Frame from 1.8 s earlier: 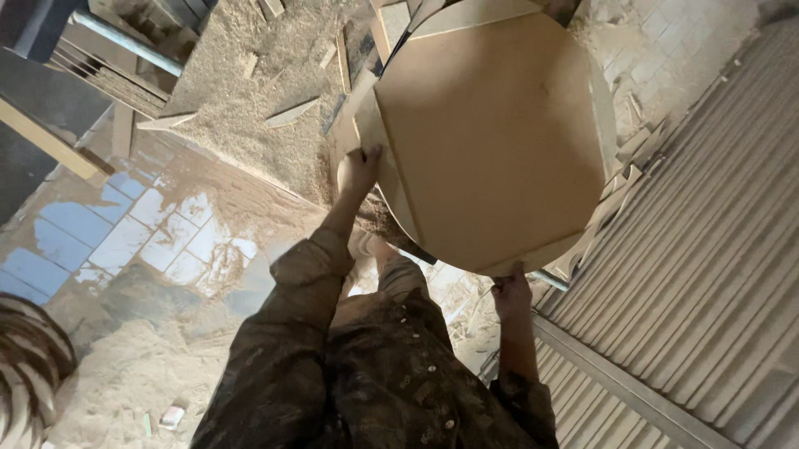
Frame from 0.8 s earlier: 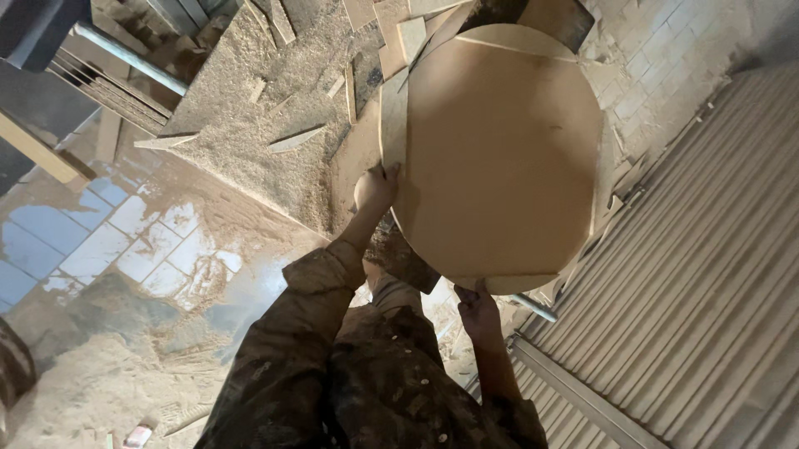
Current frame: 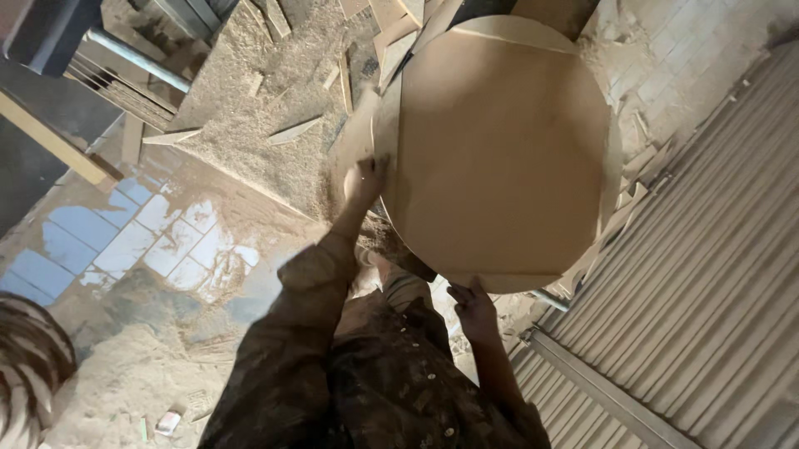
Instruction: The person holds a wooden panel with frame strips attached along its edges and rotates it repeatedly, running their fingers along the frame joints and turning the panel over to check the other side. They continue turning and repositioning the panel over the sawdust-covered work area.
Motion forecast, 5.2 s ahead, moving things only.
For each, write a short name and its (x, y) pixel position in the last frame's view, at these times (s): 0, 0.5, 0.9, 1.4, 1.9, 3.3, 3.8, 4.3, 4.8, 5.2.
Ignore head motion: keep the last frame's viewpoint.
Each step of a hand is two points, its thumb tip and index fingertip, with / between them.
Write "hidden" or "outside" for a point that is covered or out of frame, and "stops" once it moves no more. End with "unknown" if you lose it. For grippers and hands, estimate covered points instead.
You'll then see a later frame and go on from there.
round wooden panel with edge strips: (497, 155) (496, 154) (497, 160) (504, 143) (498, 148) (495, 161) (509, 157) (534, 171) (450, 145) (295, 122)
left hand: (389, 152)/(380, 166) (389, 174)/(378, 175) (387, 180)/(379, 193) (395, 137)/(386, 155) (390, 133)/(379, 152) (381, 150)/(376, 172) (389, 171)/(384, 186) (186, 370)/(187, 377) outside outside
right hand: (456, 299)/(468, 267) (460, 269)/(446, 265) (458, 273)/(440, 272) (448, 247)/(431, 243) (435, 250)/(414, 247) (457, 264)/(443, 263) (493, 264)/(474, 261) (529, 264)/(514, 258) (465, 261)/(453, 250) (294, 326)/(282, 314)

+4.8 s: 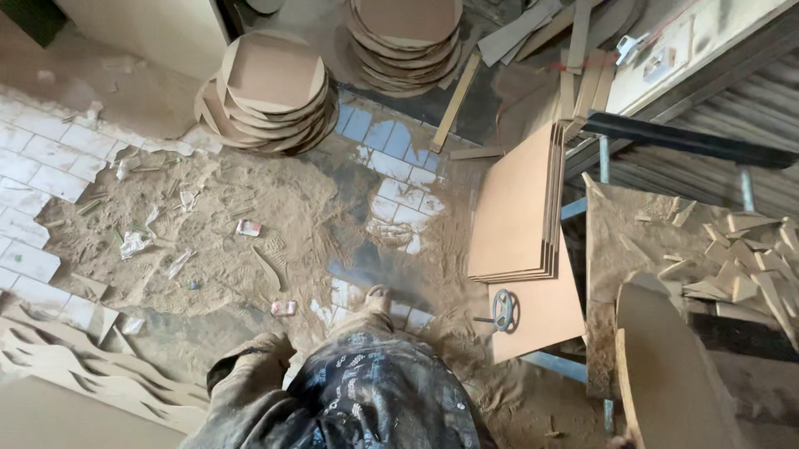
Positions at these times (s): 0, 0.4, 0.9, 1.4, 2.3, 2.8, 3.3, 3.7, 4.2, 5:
round wooden panel with edge strips: (674, 374) (651, 257) outside outside stops
square wooden panel with edge strips: (512, 210) (512, 210) (512, 210) (512, 210) (512, 210) (512, 210) (504, 206) (496, 209) (490, 226) (460, 240)
left hand: (311, 333)/(297, 342) (302, 254)/(293, 265) (190, 220)/(197, 240) (294, 192)/(301, 212) (293, 169)/(292, 187) (340, 149)/(335, 162) (368, 133)/(362, 144) (364, 167)/(357, 178) (358, 179)/(351, 191) (452, 143)/(465, 129)
right hand: (673, 421)/(664, 407) (614, 302)/(608, 291) (548, 10)/(550, 6) outside (455, 108)/(463, 113) (514, 165)/(539, 177) (520, 161)/(548, 170) (519, 168)/(542, 172) (507, 164)/(520, 169) (499, 292)/(510, 287)

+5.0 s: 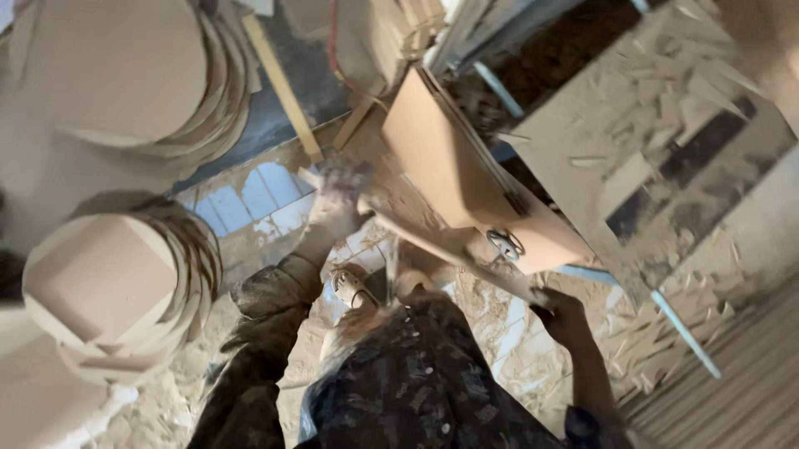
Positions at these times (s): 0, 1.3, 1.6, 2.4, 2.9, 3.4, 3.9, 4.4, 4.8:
square wooden panel with edge strips: (437, 249) outside outside outside (657, 350) (706, 269) (725, 244) (725, 238) (722, 238)
left hand: (367, 223)/(361, 194) outside outside (582, 419)/(613, 418) (547, 355)/(568, 340) (585, 267)/(570, 267) (604, 245)/(586, 252) (607, 235)/(586, 242) (604, 233)/(583, 241)
right hand: (532, 307)/(536, 293) outside outside outside (640, 421)/(633, 414) (715, 353)/(701, 348) (741, 332)/(734, 327) (742, 335)/(731, 330) (736, 333)/(725, 328)

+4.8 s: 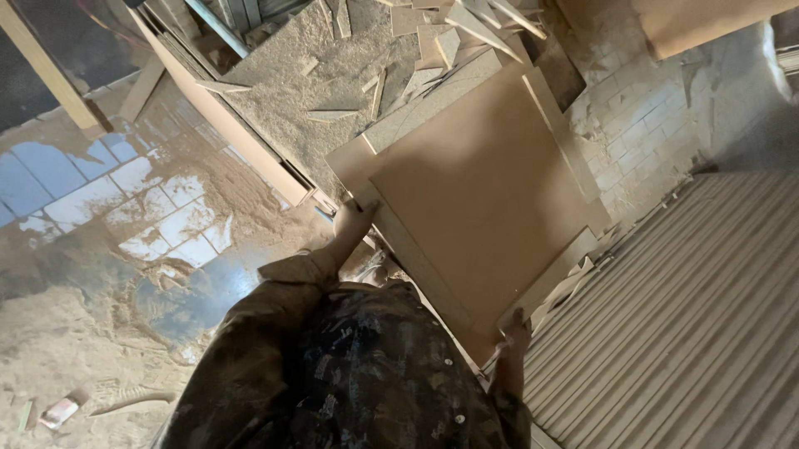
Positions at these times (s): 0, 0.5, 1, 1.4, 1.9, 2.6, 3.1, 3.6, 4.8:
square wooden panel with edge strips: (474, 200) (476, 195) (494, 174) (537, 137) (485, 194) (486, 193) (484, 192) (494, 183) (489, 191)
left hand: (380, 203)/(367, 214) (388, 196)/(372, 207) (411, 176)/(400, 191) (453, 124)/(440, 137) (379, 207)/(369, 216) (387, 183)/(374, 198) (390, 187)/(376, 196) (403, 161)/(385, 176) (393, 160)/(377, 175)
right hand: (524, 299)/(521, 294) (527, 296)/(524, 295) (536, 278)/(531, 277) (563, 244)/(559, 244) (512, 309)/(517, 305) (505, 306)/(504, 304) (491, 307)/(489, 303) (489, 294)/(486, 293) (490, 296)/(484, 290)

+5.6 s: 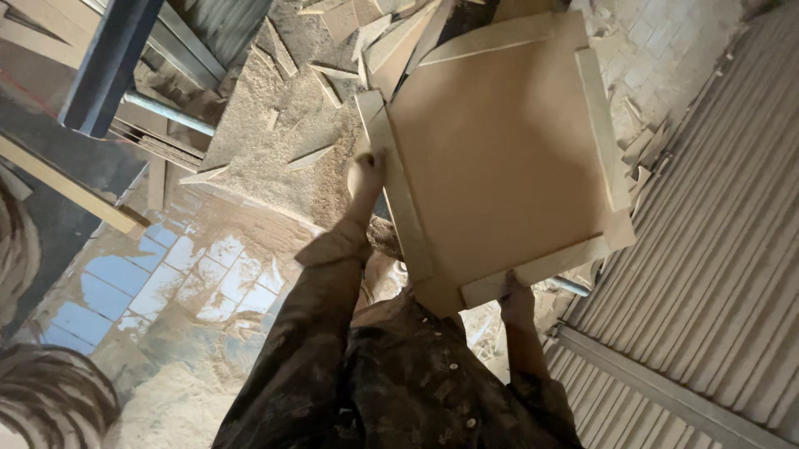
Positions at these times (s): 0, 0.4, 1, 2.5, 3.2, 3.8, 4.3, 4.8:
square wooden panel with edge strips: (497, 162) (495, 162) (512, 128) (512, 140) (504, 167) (498, 177) (493, 171) (503, 155)
left hand: (390, 145)/(382, 163) (402, 168)/(391, 180) (416, 119)/(403, 134) (394, 148)/(388, 157) (376, 145)/(366, 158) (364, 139)/(354, 142) (403, 247)/(394, 255) (402, 207)/(398, 225)
right hand: (514, 261)/(505, 257) (504, 257)/(493, 252) (511, 222)/(501, 222) (518, 241)/(508, 238) (481, 268)/(472, 263) (477, 275)/(470, 270) (489, 272)/(482, 266) (481, 254)/(475, 247)

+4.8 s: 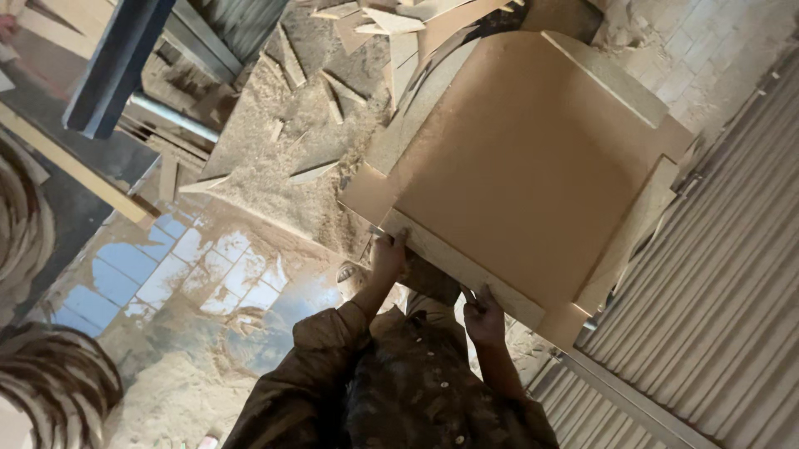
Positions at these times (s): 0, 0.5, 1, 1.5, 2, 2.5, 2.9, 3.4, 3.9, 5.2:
square wooden panel with edge strips: (518, 177) (583, 103) (525, 193) (524, 186) (523, 189) (519, 190) (522, 195) (520, 197) (528, 181) (538, 168)
left hand: (408, 224)/(403, 241) (451, 128)/(442, 146) (400, 242)/(398, 261) (401, 246)/(401, 267) (395, 232)/(396, 247) (384, 216)/(387, 234) (400, 226)/(391, 244) (394, 221)/(387, 234) (397, 184)/(391, 206) (418, 194)/(411, 196)
right hand: (486, 278)/(481, 270) (524, 185)/(518, 186) (625, 351)/(600, 328) (592, 298)/(594, 296) (580, 306)/(589, 297) (565, 305)/(565, 300) (560, 307)/(562, 303) (553, 315)/(553, 311) (545, 303)/(542, 298) (561, 287)/(562, 287)

